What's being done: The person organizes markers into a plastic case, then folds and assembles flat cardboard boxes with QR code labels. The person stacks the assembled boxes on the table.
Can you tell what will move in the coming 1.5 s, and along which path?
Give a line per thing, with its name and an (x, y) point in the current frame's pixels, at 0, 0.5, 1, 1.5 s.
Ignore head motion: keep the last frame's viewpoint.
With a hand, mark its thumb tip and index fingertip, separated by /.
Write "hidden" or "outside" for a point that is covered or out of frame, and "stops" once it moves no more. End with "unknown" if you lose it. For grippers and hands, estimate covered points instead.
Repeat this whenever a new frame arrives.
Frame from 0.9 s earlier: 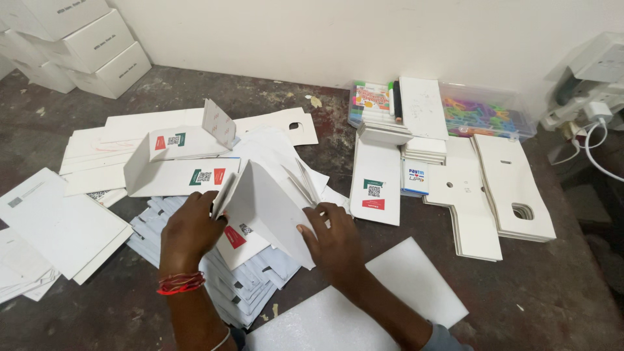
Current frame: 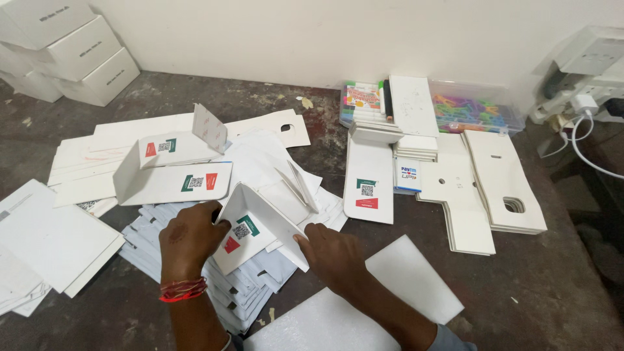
folded white cardboard box piece: (276, 222) (369, 198) (380, 192) (369, 180)
left hand: (228, 223)/(225, 213) (374, 229)/(358, 178) (375, 236)/(363, 206) (352, 223)/(348, 196)
right hand: (299, 240)/(312, 241) (401, 213)/(387, 221) (391, 216)/(405, 205) (366, 233)/(384, 200)

